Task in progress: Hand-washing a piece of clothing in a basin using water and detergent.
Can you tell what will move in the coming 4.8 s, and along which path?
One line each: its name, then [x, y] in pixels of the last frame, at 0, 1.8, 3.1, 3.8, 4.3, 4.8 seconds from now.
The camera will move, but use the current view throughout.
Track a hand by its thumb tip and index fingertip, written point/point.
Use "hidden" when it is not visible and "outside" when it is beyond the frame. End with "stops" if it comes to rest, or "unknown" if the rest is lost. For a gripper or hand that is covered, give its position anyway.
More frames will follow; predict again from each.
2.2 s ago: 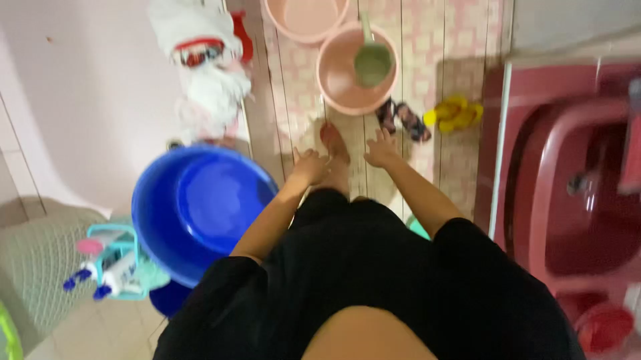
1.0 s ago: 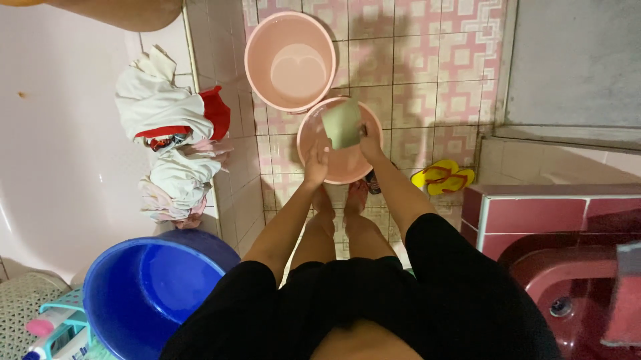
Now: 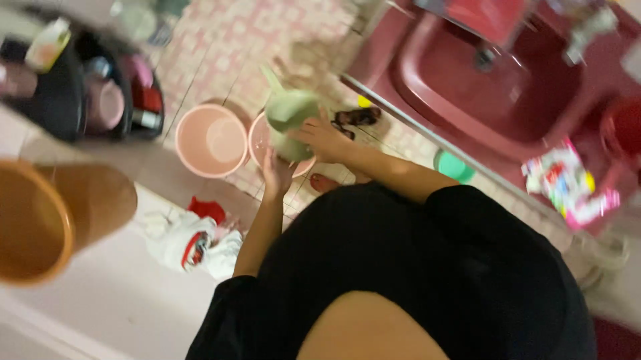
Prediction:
pink plastic bucket: [278, 146] [278, 146] [278, 146] [299, 167] [254, 197] [197, 286]
left hand: [266, 147]/[283, 138] [475, 147]/[474, 134] [290, 201]/[287, 202] [308, 197]/[307, 197] [286, 223]/[290, 221] [242, 303]/[244, 286]

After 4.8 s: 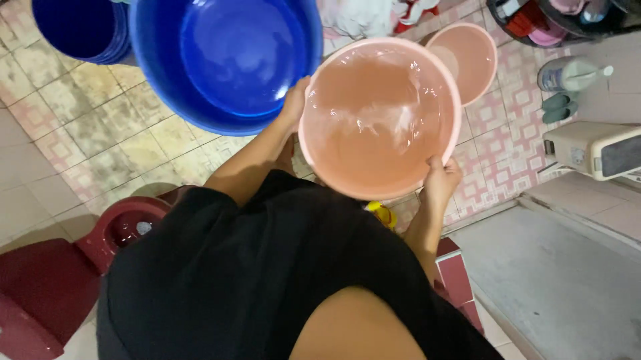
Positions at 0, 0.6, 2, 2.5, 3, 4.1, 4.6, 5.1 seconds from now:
pink plastic bucket: [380, 118] [348, 96] [342, 88] [351, 87] [356, 83] stops
left hand: [307, 75]/[323, 80] [296, 76]/[296, 75] [284, 69]/[298, 75] [293, 68]/[308, 72] [292, 57]/[314, 62] [296, 61]/[316, 67] stops
right hand: [433, 154]/[432, 157] [408, 132]/[404, 134] [395, 110]/[395, 117] [396, 101]/[396, 110] [389, 88]/[389, 100] [372, 78]/[381, 99] [367, 76]/[376, 96] [361, 77]/[372, 97]

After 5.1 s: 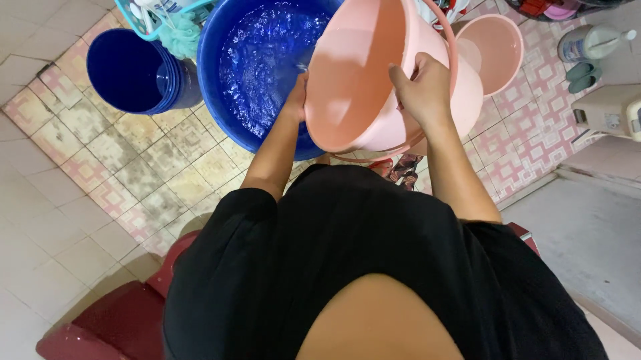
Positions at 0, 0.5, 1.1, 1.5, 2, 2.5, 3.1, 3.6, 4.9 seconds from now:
pink plastic bucket: [386, 72] [387, 72] [388, 71] [388, 72] [391, 74] [392, 76] [391, 81] [385, 78] [384, 88]
left hand: [312, 69]/[333, 71] [311, 70]/[331, 72] [308, 67]/[326, 71] [307, 69]/[323, 71] [310, 68]/[325, 74] [309, 70]/[322, 80] [311, 78]/[319, 89] [313, 85]/[314, 94] [322, 102]/[316, 100]
right hand: [392, 65]/[406, 82] [392, 64]/[408, 82] [404, 57]/[416, 72] [415, 54]/[428, 71] [407, 56]/[421, 71] [388, 62]/[411, 78] [397, 62]/[412, 80] [398, 63]/[416, 80] [446, 105]/[444, 108]

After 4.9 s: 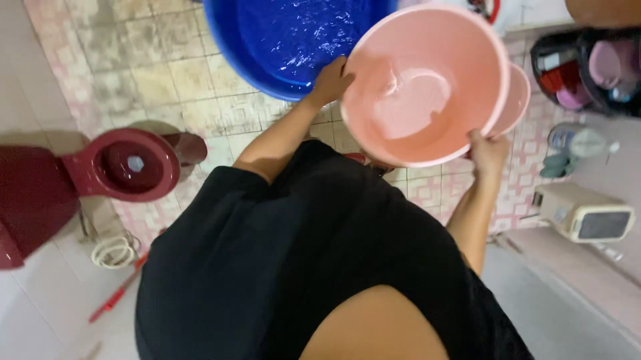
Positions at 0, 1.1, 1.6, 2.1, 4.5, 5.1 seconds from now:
pink plastic bucket: [425, 86] [438, 102] [429, 103] [425, 99] [466, 103] [466, 103]
left hand: [355, 73]/[350, 67] [397, 86]/[391, 83] [390, 96]/[387, 93] [391, 92]/[385, 87] [521, 222]/[529, 228] [479, 163]/[492, 142]
right hand: [475, 130]/[471, 132] [455, 143]/[454, 146] [445, 139]/[443, 142] [439, 135]/[439, 136] unknown

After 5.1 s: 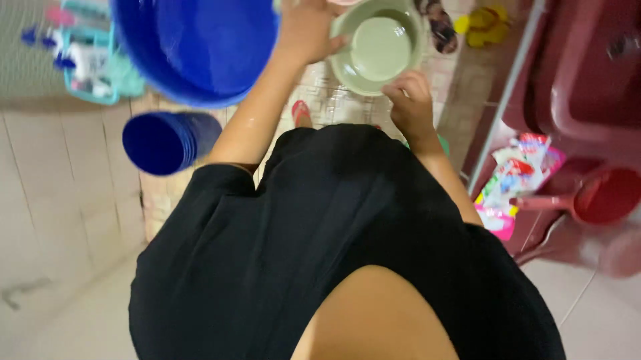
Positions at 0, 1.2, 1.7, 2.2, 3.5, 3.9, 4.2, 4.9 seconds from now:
pale green water dipper: [378, 46] [213, 19] outside outside [242, 2] outside outside outside
left hand: [334, 52]/[322, 30] [232, 54]/[232, 56] [264, 20]/[258, 13] outside [254, 37]/[258, 38] [258, 28]/[258, 20] outside outside
right hand: [397, 91]/[387, 87] [327, 94]/[326, 74] [357, 85]/[356, 66] [409, 32]/[413, 9] [350, 29]/[346, 8] [352, 22]/[353, 0] [357, 22]/outside [367, 27]/[367, 5]

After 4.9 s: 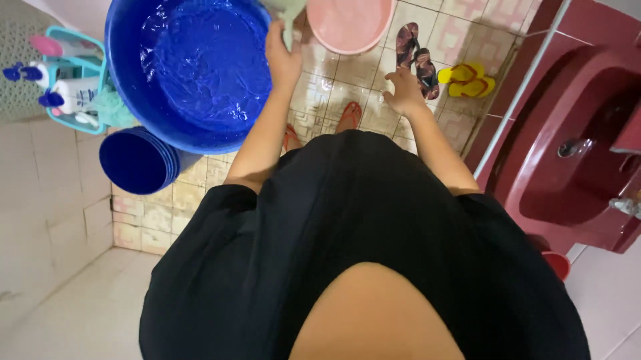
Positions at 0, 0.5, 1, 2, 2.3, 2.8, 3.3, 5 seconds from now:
pale green water dipper: [285, 7] [188, 79] [253, 42] outside outside [92, 41] [8, 37] [77, 131]
left hand: [294, 39]/[285, 18] [225, 105]/[209, 101] [257, 81]/[257, 80] outside outside [119, 39]/[91, 35] [69, 69]/[40, 52] [391, 133]/[398, 134]
right hand: [384, 94]/[386, 74] [378, 95]/[378, 78] [374, 96]/[374, 79] [372, 59]/[379, 32] [368, 60]/[372, 35] [332, 62]/[331, 43] [276, 67]/[266, 49] unknown

